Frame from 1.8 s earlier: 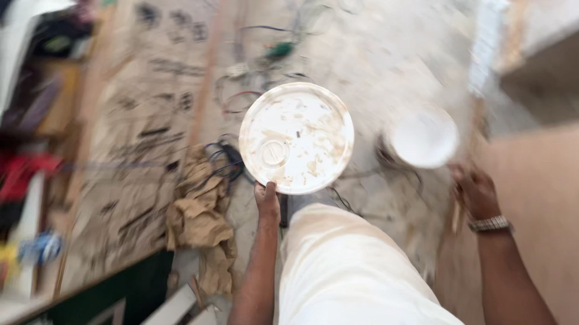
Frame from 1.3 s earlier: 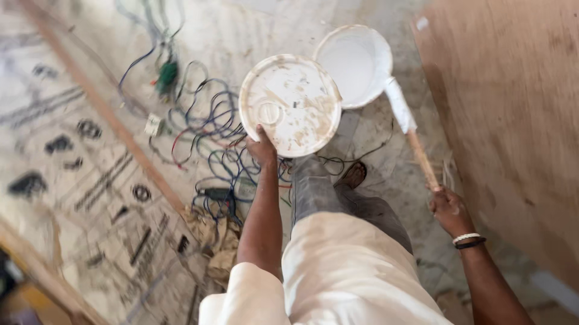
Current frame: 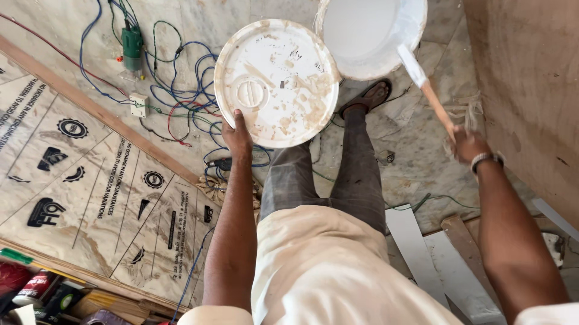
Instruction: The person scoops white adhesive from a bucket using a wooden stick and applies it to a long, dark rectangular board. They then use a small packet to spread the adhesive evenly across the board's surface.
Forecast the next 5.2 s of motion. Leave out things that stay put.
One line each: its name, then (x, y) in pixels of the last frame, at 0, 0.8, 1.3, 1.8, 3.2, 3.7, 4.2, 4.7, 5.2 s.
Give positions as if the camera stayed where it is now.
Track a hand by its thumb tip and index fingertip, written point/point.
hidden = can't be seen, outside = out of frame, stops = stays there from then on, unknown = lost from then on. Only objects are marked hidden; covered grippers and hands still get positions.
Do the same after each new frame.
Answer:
white round bucket lid: (277, 83) (331, 33) (379, 25) (376, 20) stops
glue-coated wooden stick: (429, 92) (450, 134) (449, 77) (414, 61) (385, 33) stops
left hand: (237, 113)/(234, 107) (290, 60)/(287, 61) (335, 32)/(329, 32) (326, 33)/(312, 29) (431, 99)/(420, 90) (467, 141)/(453, 129) outside unknown
right hand: (455, 126)/(451, 144) (465, 178)/(462, 181) (437, 122)/(437, 123) (408, 108)/(411, 108) (417, 91)/(405, 85) (446, 118)/(442, 116) (508, 99)/(470, 106) (532, 26)/(505, 17) outside

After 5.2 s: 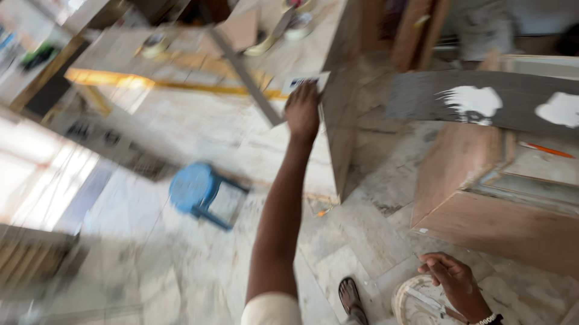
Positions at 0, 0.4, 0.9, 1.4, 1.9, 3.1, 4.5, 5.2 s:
white EURO spreader card: (305, 83) (479, 273) outside outside outside outside outside outside
left hand: (321, 91)/(314, 78) (466, 240)/(459, 253) outside outside outside outside outside outside
right hand: (432, 261)/(423, 261) (480, 278)/(464, 266) outside outside outside outside outside outside

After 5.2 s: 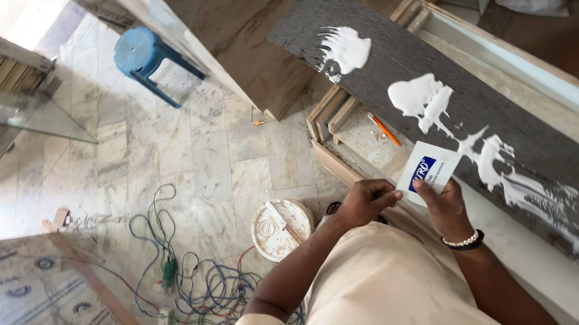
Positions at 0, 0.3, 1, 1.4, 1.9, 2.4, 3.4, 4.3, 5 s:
white EURO spreader card: (427, 173) (447, 141) (371, 76) (366, 55) (340, 37) (376, 42) (300, 37) (299, 32) (273, 44)
long dark grey laminate board: (470, 131) (470, 131) (391, 80) (387, 78) (381, 74) (376, 59) (366, 61) (367, 72) (367, 76)
left hand: (400, 195)/(394, 201) (341, 149)/(348, 162) (278, 45)/(280, 46) (280, 48)/(287, 47) (277, 53)/(287, 49) (277, 52)/(287, 49) (277, 55)/(287, 57) (274, 53)/(288, 62) (269, 47)/(286, 59)
right hand: (420, 184)/(417, 180) (439, 154)/(436, 144) (366, 80)/(375, 80) (361, 69)/(372, 57) (321, 54)/(346, 40) (351, 55)/(366, 56) (295, 60)/(309, 34) (290, 49)/(304, 29) (268, 66)/(278, 46)

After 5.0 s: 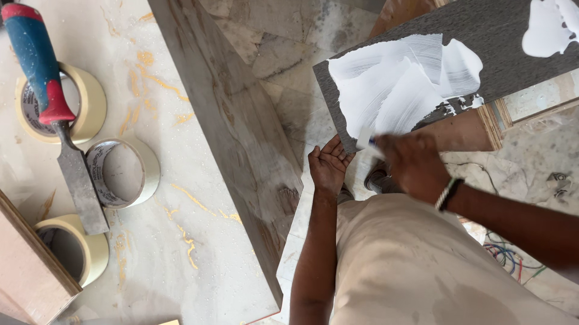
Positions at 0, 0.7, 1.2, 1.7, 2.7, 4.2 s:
white EURO spreader card: (369, 141) (402, 142) (407, 133) (347, 109) (435, 58) (423, 86)
long dark grey laminate board: (470, 59) (479, 53) (485, 57) (470, 62) (478, 58) (473, 54)
left hand: (315, 146)/(341, 135) (317, 146)/(333, 135) (313, 148)/(333, 138) (301, 147)/(342, 133) (304, 143)/(345, 129) (295, 150)/(336, 133)
right hand: (397, 160)/(382, 137) (431, 163)/(416, 137) (431, 147)/(419, 124) (370, 131)/(355, 102) (429, 85)/(433, 55) (432, 92)/(428, 71)

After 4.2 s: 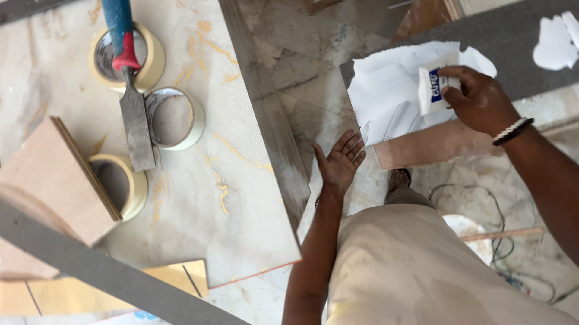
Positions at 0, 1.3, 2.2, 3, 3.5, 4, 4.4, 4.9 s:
white EURO spreader card: (438, 88) (341, 45) (375, 109) (373, 92) (394, 86) (405, 20) (411, 77) (441, 29)
long dark grey laminate board: (484, 61) (471, 64) (465, 60) (465, 61) (473, 60) (480, 60) (485, 57) (485, 64)
left hand: (312, 144)/(352, 132) (324, 127)/(365, 106) (323, 136)/(366, 111) (328, 146)/(369, 121) (357, 141)/(367, 130) (359, 141)/(365, 133) (360, 141)/(366, 132) (358, 144)/(359, 140)
right hand: (446, 93)/(443, 75) (349, 44)/(348, 35) (388, 106)/(383, 99) (382, 89)/(375, 80) (405, 83)/(401, 72) (409, 15)/(414, 5) (421, 75)/(423, 68) (448, 25)/(448, 21)

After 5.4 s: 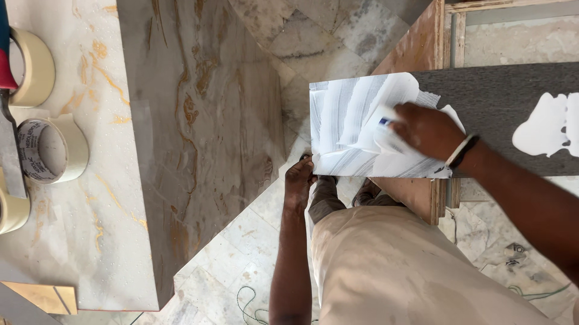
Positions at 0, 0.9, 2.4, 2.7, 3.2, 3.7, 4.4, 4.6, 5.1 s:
white EURO spreader card: (385, 125) (446, 59) (470, 56) (456, 76) (520, 46) (499, 86) (488, 161) (482, 168) (473, 186)
long dark grey laminate board: (466, 122) (473, 120) (486, 117) (484, 117) (491, 117) (486, 118) (503, 116) (513, 112) (511, 118)
left hand: (311, 164)/(317, 158) (306, 162)/(312, 157) (296, 158)/(304, 151) (296, 159)/(302, 152) (297, 159)/(302, 152) (296, 160)/(301, 152) (295, 159)/(300, 153) (297, 159)/(303, 153) (301, 157)/(307, 148)
right hand: (394, 127)/(398, 115) (448, 61)/(457, 57) (477, 52)/(485, 43) (463, 78)/(471, 70) (523, 41)/(531, 36) (505, 86)/(511, 80) (495, 177)/(503, 154) (483, 193)/(500, 167) (478, 198)/(487, 191)

